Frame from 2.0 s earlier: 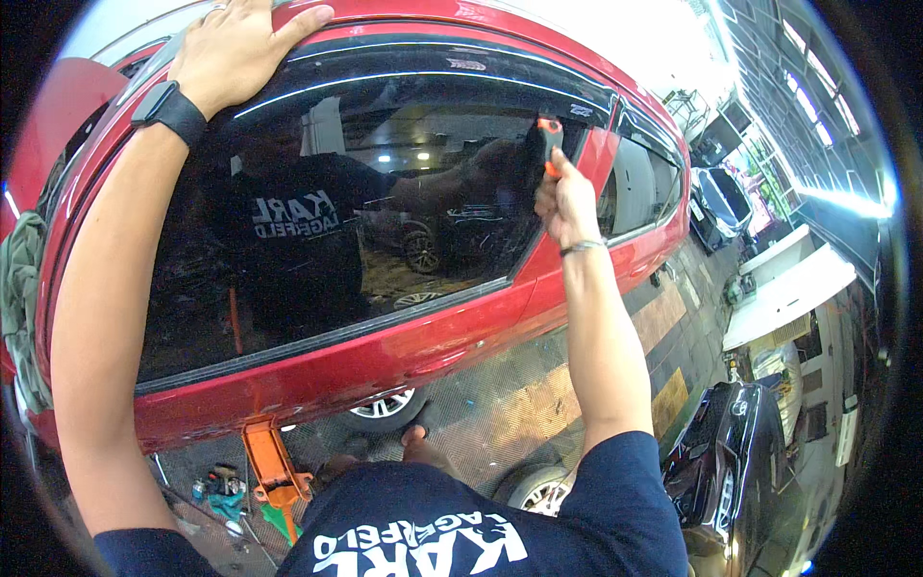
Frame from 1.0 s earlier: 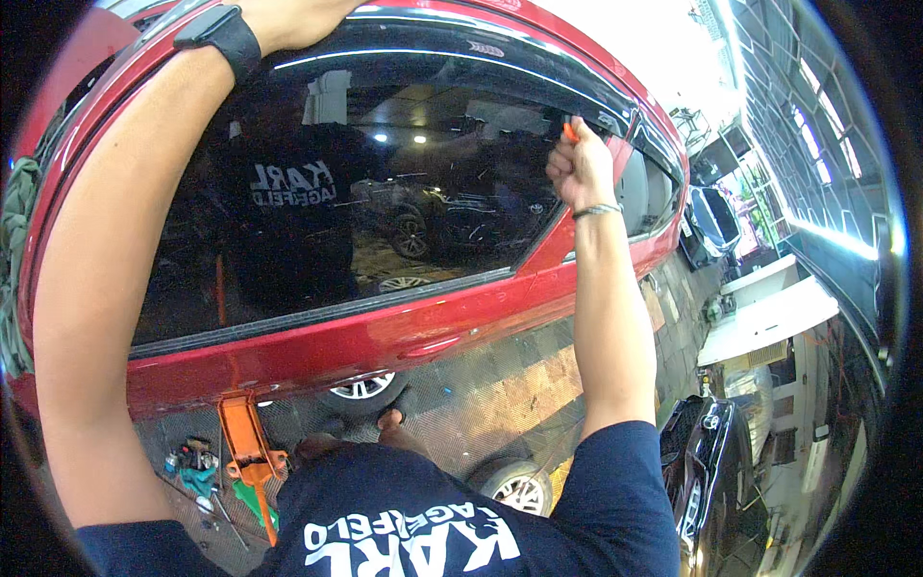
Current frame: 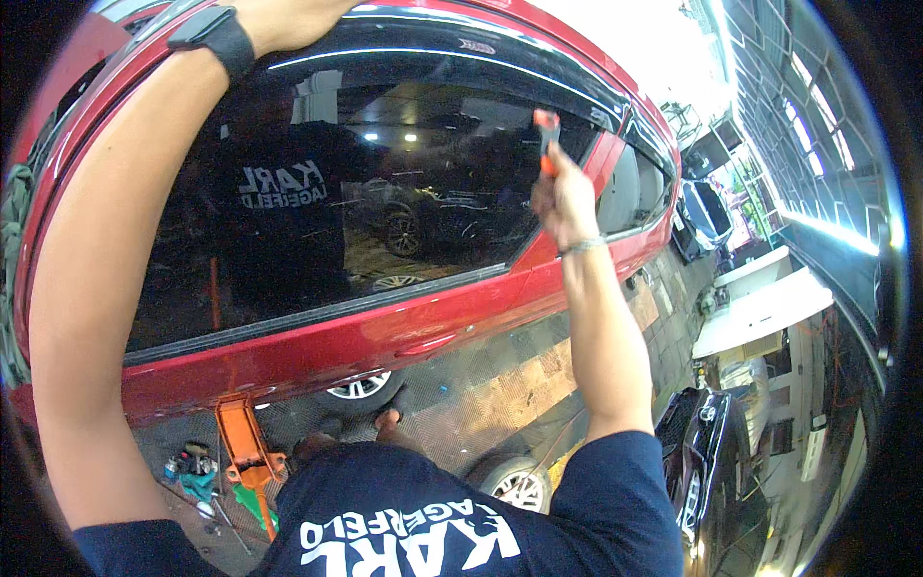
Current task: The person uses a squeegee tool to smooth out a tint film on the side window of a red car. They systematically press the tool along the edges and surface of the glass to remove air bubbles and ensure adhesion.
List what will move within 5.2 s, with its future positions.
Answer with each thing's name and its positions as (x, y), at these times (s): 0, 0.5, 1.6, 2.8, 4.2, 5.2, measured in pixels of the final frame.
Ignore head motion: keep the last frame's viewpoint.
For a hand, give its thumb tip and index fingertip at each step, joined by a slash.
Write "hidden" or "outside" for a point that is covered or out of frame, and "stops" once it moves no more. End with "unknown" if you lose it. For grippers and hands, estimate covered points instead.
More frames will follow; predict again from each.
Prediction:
orange and black scraper: (548, 140) (535, 163) (536, 137) (501, 186) (485, 167) (484, 104)
right hand: (554, 144)/(551, 171) (540, 167)/(537, 190) (546, 140)/(537, 158) (509, 186)/(503, 209) (493, 174)/(483, 195) (492, 99)/(476, 125)

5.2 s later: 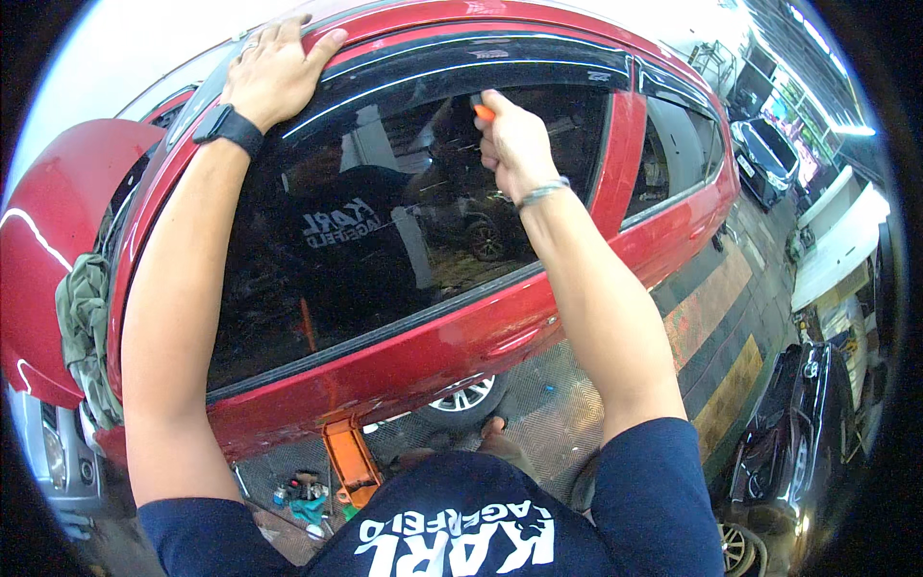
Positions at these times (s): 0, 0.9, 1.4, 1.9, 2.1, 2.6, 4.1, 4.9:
orange and black scraper: (480, 105) (511, 100) (545, 106) (574, 117) (585, 155) (592, 119) (594, 130) (595, 139)
right hand: (485, 98)/(481, 127) (519, 83)/(514, 110) (552, 95)/(548, 117) (582, 118)/(580, 136) (592, 160)/(594, 177) (599, 123)/(599, 140) (602, 137)/(603, 155) (605, 144)/(609, 162)

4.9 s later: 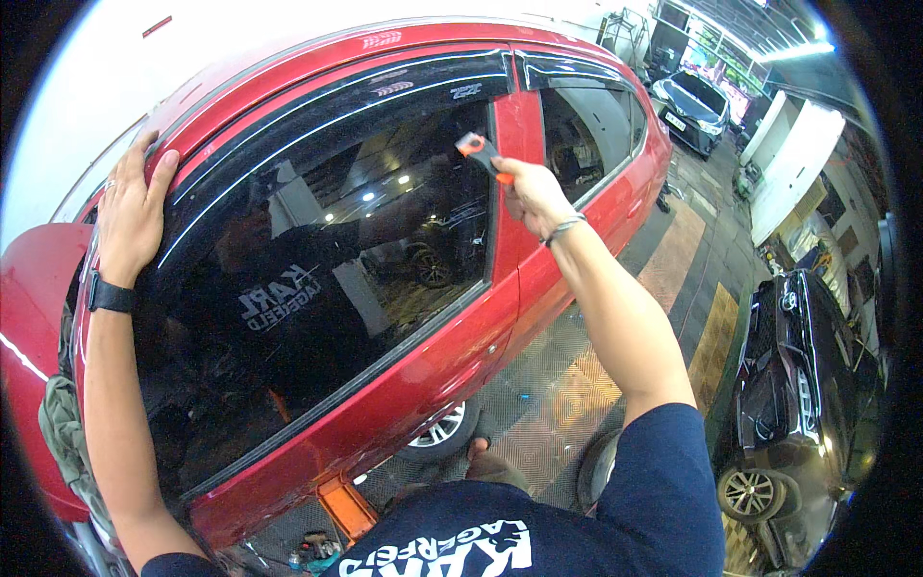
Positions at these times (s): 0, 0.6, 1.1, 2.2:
orange and black scraper: (485, 156) (491, 149) (491, 131) (478, 133)
right hand: (497, 157)/(504, 177) (500, 149)/(513, 167) (498, 130)/(512, 147) (493, 136)/(524, 146)

